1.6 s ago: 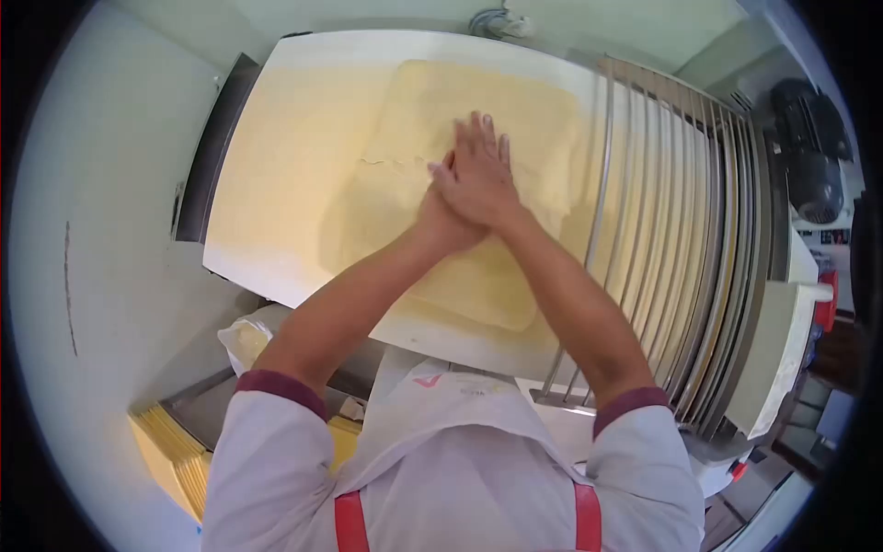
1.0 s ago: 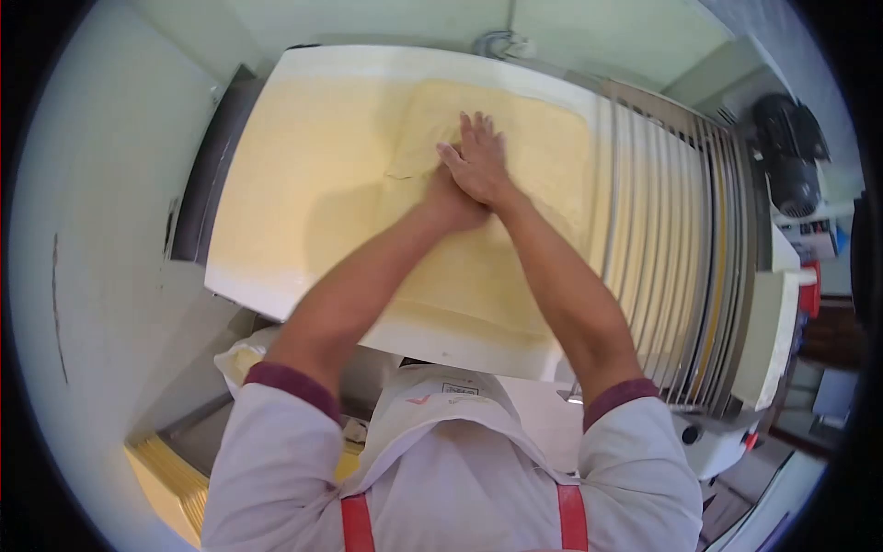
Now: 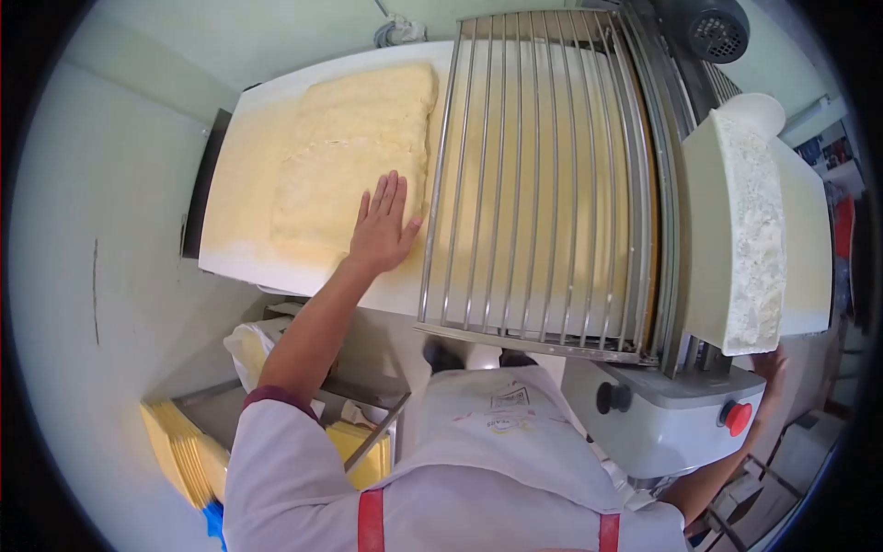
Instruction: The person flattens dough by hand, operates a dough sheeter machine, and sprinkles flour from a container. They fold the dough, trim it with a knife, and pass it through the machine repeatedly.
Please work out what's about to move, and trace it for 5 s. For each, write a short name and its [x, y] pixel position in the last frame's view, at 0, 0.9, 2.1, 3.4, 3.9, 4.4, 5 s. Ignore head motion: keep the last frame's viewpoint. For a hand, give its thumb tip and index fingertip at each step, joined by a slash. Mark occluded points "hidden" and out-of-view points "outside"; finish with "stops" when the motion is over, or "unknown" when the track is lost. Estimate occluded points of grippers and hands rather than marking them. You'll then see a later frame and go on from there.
pale yellow dough sheet: [353, 159] [809, 373] stops
gray sheeter adjustment lever: hidden [634, 439] [653, 466] [641, 463] stops
left hand: [414, 216]/[399, 179] [646, 452]/[638, 444] [654, 473]/[661, 462] [656, 468]/[650, 459] [653, 464]/[643, 458] stops
right hand: [785, 359]/[769, 337] [764, 367]/[749, 373] [699, 465]/[693, 468] [587, 477]/[581, 439] [745, 435]/[748, 434] [754, 385]/[742, 366] [766, 367]/[743, 370]

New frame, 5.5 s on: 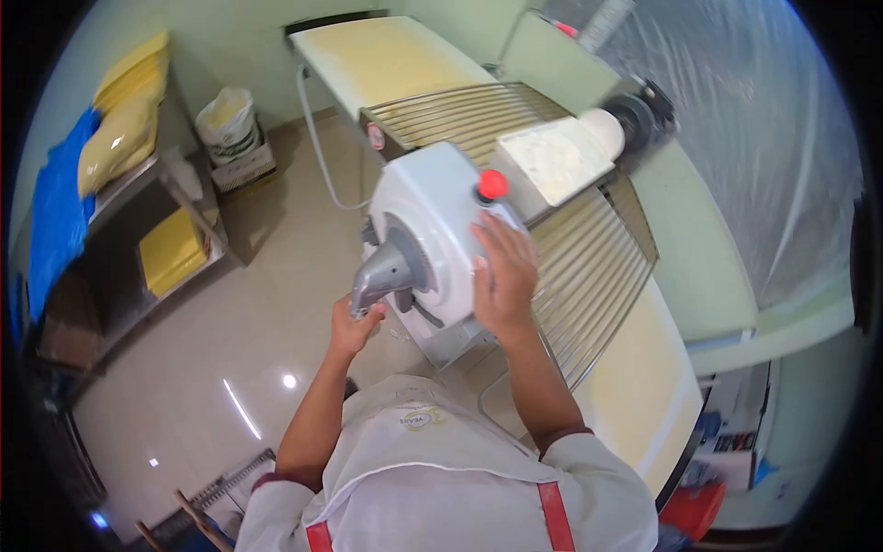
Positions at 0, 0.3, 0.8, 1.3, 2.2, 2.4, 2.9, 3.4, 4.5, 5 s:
pale yellow dough sheet: [462, 124] [462, 124] [462, 124] [462, 124] [462, 124] [462, 124] [462, 124] [602, 302] [436, 105] [436, 105]
left hand: [383, 305]/[378, 304] [382, 293]/[374, 293] [383, 292]/[374, 293] [387, 304]/[381, 309] [380, 300]/[368, 294] [379, 297]/[369, 294] [367, 278]/[352, 270] [369, 286]/[353, 274] [390, 290]/[367, 285] [390, 290]/[368, 282]
right hand: [479, 264]/[478, 229] [481, 258]/[481, 225] [445, 222]/[441, 193] [385, 164]/[403, 161] [375, 156]/[406, 155] [380, 142]/[400, 144] [654, 412]/[665, 410] [611, 372]/[622, 363] [619, 334]/[643, 323] [540, 264]/[519, 262]

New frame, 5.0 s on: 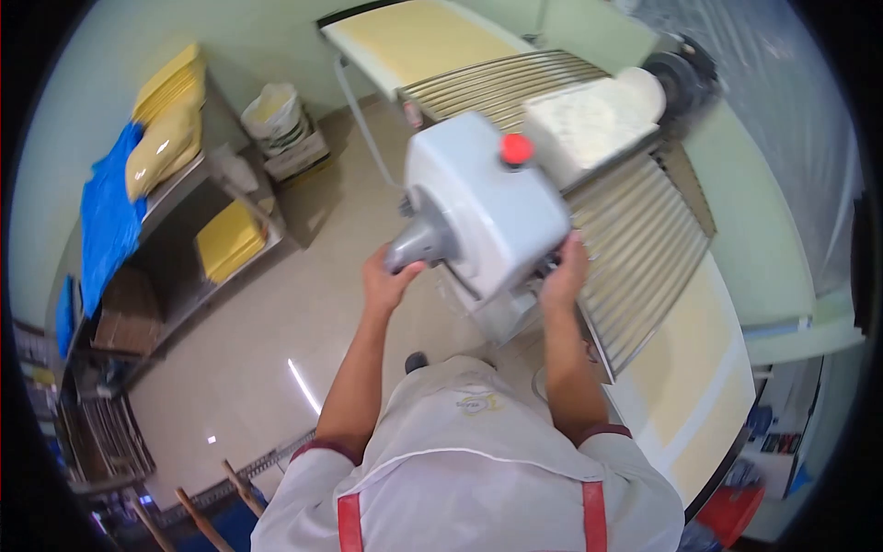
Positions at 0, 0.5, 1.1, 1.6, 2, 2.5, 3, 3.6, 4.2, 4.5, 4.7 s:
pale yellow dough sheet: [476, 90] [476, 90] [476, 90] [476, 90] [476, 90] [476, 90] [476, 90] [476, 90] [476, 90] [733, 374] [709, 389]
left hand: [423, 263]/[404, 255] [416, 269]/[403, 265] [415, 268]/[400, 266] [417, 228]/[396, 197] [463, 122]/[452, 111] [418, 108]/[421, 98] [402, 101]/[406, 93] [408, 109]/[413, 101] [412, 107]/[397, 110] [430, 119]/[424, 113] [467, 120]/[447, 116]
right hand: [577, 233]/[556, 231] [583, 233]/[560, 227] [564, 103]/[582, 99] [643, 66]/[633, 77] [721, 437]/[726, 435] [732, 426]/[729, 421] [739, 433]/[733, 430] [698, 464]/[702, 463] [675, 335]/[694, 330] [689, 430]/[698, 444] [674, 402]/[688, 413]

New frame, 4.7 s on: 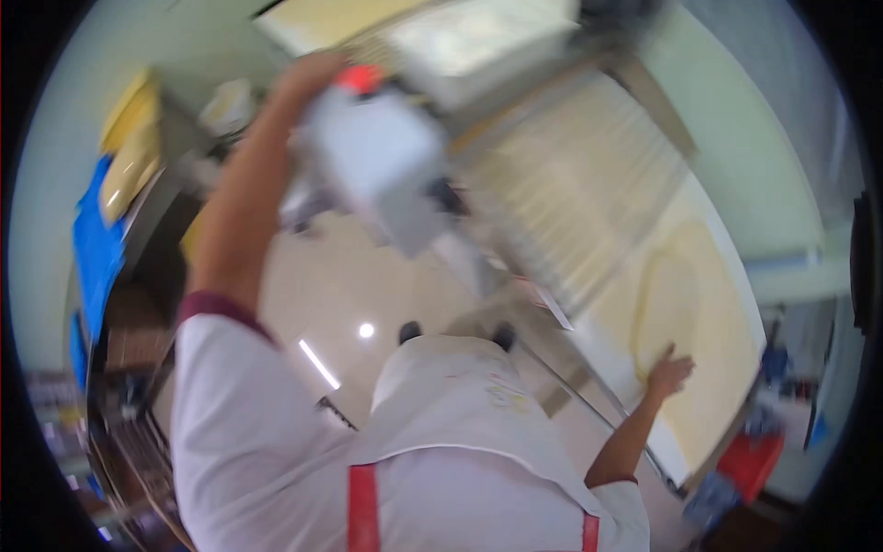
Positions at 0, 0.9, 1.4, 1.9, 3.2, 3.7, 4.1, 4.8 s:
pale yellow dough sheet: [690, 338] [594, 331] [594, 331] [594, 331] [367, 3] [356, 3] outside [374, 20]
gray sheeter adjustment lever: [301, 207] [314, 209] [313, 207] [314, 211] [305, 238] stops
left hand: [341, 63]/[329, 65] [310, 224]/[301, 222] [310, 225]/[301, 222] [310, 229]/[303, 220] outside/[331, 0] outside outside [390, 9]/outside
right hand: [669, 348]/[688, 361] [590, 318]/[616, 305] [584, 305]/[611, 288] [395, 179]/[432, 147] [291, 15]/[307, 3] outside outside [339, 34]/[346, 39]

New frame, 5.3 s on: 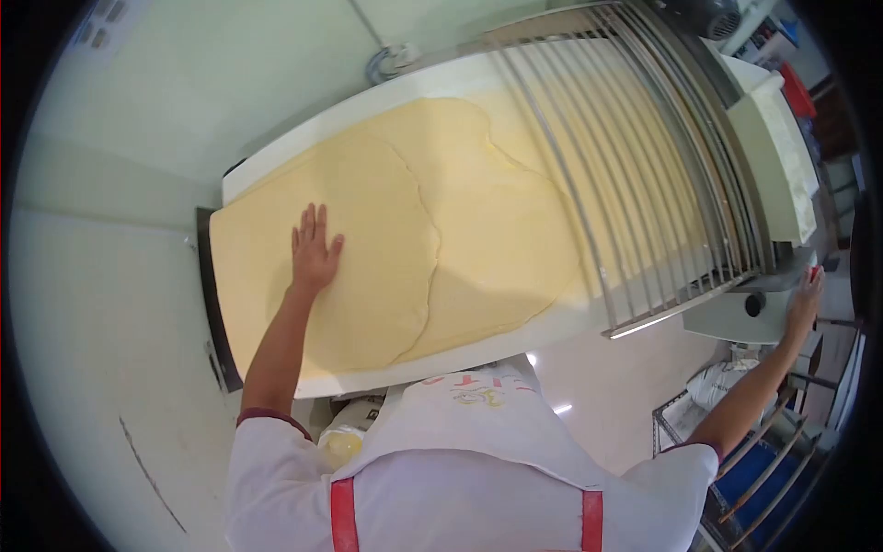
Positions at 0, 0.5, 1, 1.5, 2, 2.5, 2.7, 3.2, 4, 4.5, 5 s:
pale yellow dough sheet: [393, 241] [331, 262] [332, 256] [318, 283] [296, 302] [279, 298] [272, 290] [295, 277] [345, 258] [333, 246] [310, 260]
left hand: [340, 237]/[321, 207] [255, 210]/[247, 193] [322, 158]/[316, 157] [285, 164]/[283, 154] [253, 186]/[255, 179] [248, 189]/[246, 190] [240, 195]/[238, 199] [256, 182]/[253, 184] [261, 180]/[258, 171] [364, 182]/[368, 162] [320, 218]/[334, 224]
right hand: [805, 272]/[818, 263] [387, 338]/[398, 301] [342, 343]/[351, 331] [324, 357]/[334, 351] [297, 371]/[308, 366] [253, 381]/[261, 371] [249, 382]/[254, 370] [272, 375]/[282, 367] [510, 287]/[543, 275] [440, 273]/[446, 259] [398, 243]/[411, 206]

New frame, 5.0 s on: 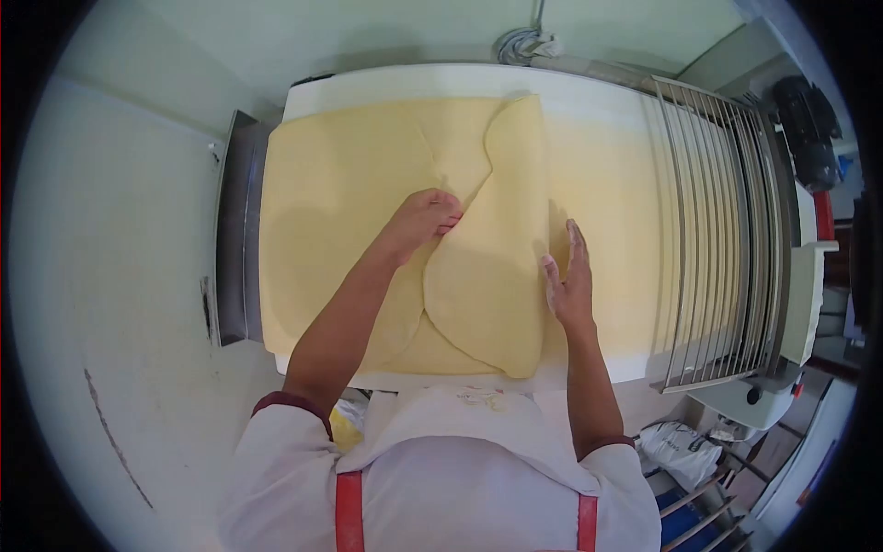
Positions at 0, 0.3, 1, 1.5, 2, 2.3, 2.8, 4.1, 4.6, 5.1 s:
pale yellow dough sheet: [407, 235] [403, 236] [397, 242] [397, 236] [398, 238] [393, 263] [399, 272] [429, 266] [391, 257] [391, 245]
green-handled knife: hidden hidden hidden hidden hidden hidden hidden hidden [630, 360] [482, 268]
left hand: [458, 198]/[461, 206] [482, 227]/[456, 226] [440, 213]/[418, 217] [434, 242]/[415, 216] [461, 261]/[450, 215] [457, 279]/[452, 234] [464, 301]/[459, 259] [450, 271]/[415, 240] [449, 234]/[430, 221] [443, 231]/[429, 222]
right hand: [540, 260]/[565, 227] [517, 263]/[548, 221] [496, 231]/[527, 189] [496, 217]/[522, 174] [489, 129]/[512, 98] [493, 268]/[505, 227] [520, 379]/[507, 365] [653, 346]/[657, 343] [605, 350]/[616, 332] [447, 292]/[459, 280]

